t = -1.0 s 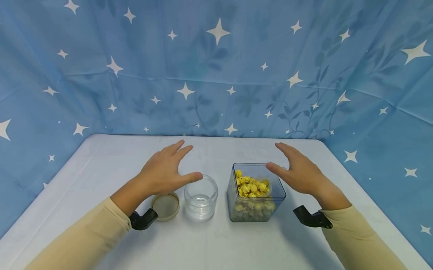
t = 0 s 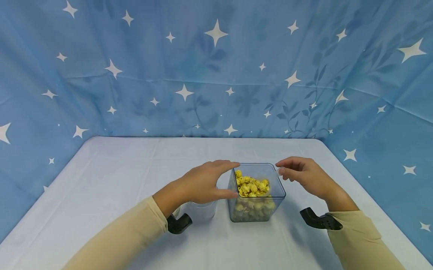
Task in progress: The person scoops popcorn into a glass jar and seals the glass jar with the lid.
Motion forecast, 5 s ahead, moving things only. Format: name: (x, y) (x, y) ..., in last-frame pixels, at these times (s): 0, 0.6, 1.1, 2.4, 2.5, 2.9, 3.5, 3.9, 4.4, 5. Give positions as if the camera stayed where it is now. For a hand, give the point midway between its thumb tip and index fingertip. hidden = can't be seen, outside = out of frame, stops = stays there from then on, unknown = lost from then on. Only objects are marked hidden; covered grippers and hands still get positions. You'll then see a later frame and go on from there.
translucent plastic scoop: (262, 182) (262, 183) (259, 182) (257, 179) (257, 178) (255, 177) (260, 172) (260, 168) (248, 163) (230, 171)
left hand: (242, 180) (245, 181) (242, 182) (241, 181) (241, 181) (241, 181) (242, 180) (230, 172) (208, 182) (207, 188)
right hand: (282, 169) (283, 173) (282, 170) (285, 166) (284, 166) (282, 166) (289, 162) (291, 159) (278, 154) (261, 157)

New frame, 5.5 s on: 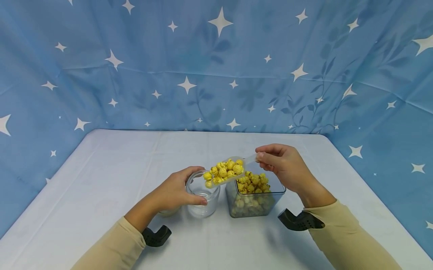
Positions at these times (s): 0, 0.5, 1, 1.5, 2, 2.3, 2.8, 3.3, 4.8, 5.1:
translucent plastic scoop: (230, 170) (229, 169) (227, 169) (227, 168) (233, 167) (245, 165) (269, 163) (271, 164) (258, 179) (258, 179)
left hand: (210, 185) (209, 185) (209, 185) (209, 185) (210, 185) (210, 185) (228, 169) (247, 173) unknown
right hand: (260, 154) (257, 154) (255, 153) (255, 153) (263, 152) (277, 152) (305, 154) (305, 151) (274, 162) (277, 163)

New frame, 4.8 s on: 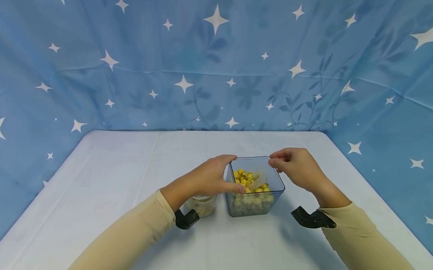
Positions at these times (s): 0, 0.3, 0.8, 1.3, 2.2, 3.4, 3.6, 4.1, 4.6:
translucent plastic scoop: (257, 178) (257, 178) (254, 180) (254, 176) (254, 167) (255, 168) (255, 168) (258, 167) (260, 163)
right hand: (273, 160) (275, 161) (271, 164) (279, 161) (285, 158) (287, 159) (287, 159) (290, 159) (294, 156)

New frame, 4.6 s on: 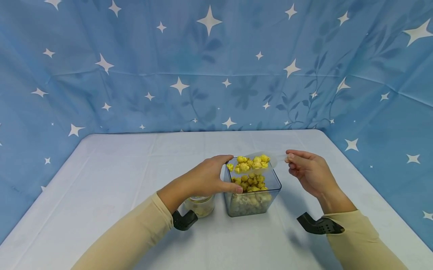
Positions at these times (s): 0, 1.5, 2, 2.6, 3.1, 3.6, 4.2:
translucent plastic scoop: (256, 163) (231, 161) (225, 167) (224, 167) (226, 165) (257, 159) (267, 168)
right hand: (290, 154) (263, 149) (257, 152) (254, 150) (258, 150) (288, 146) (291, 143)

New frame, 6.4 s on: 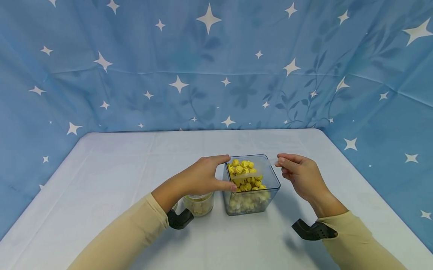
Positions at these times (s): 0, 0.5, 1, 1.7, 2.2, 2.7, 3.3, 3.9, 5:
translucent plastic scoop: (250, 167) (252, 167) (249, 166) (253, 170) (252, 164) (250, 165) (253, 164) (254, 162) (240, 158)
right hand: (280, 158) (284, 158) (281, 157) (283, 155) (283, 153) (281, 155) (284, 154) (286, 153) (273, 147)

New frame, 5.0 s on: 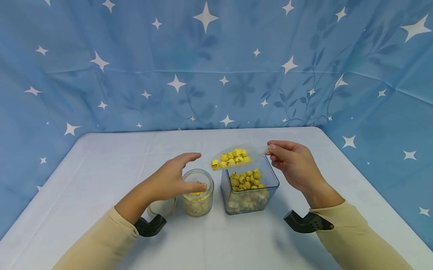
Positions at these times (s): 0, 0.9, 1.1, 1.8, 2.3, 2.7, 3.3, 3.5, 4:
translucent plastic scoop: (238, 157) (224, 166) (224, 165) (226, 164) (242, 157) (264, 155) (259, 168) (255, 174) (253, 178)
left hand: (207, 171) (202, 183) unknown
right hand: (271, 146) (255, 150) (255, 150) (258, 149) (274, 143) (295, 141) (279, 150) (272, 155) (271, 163)

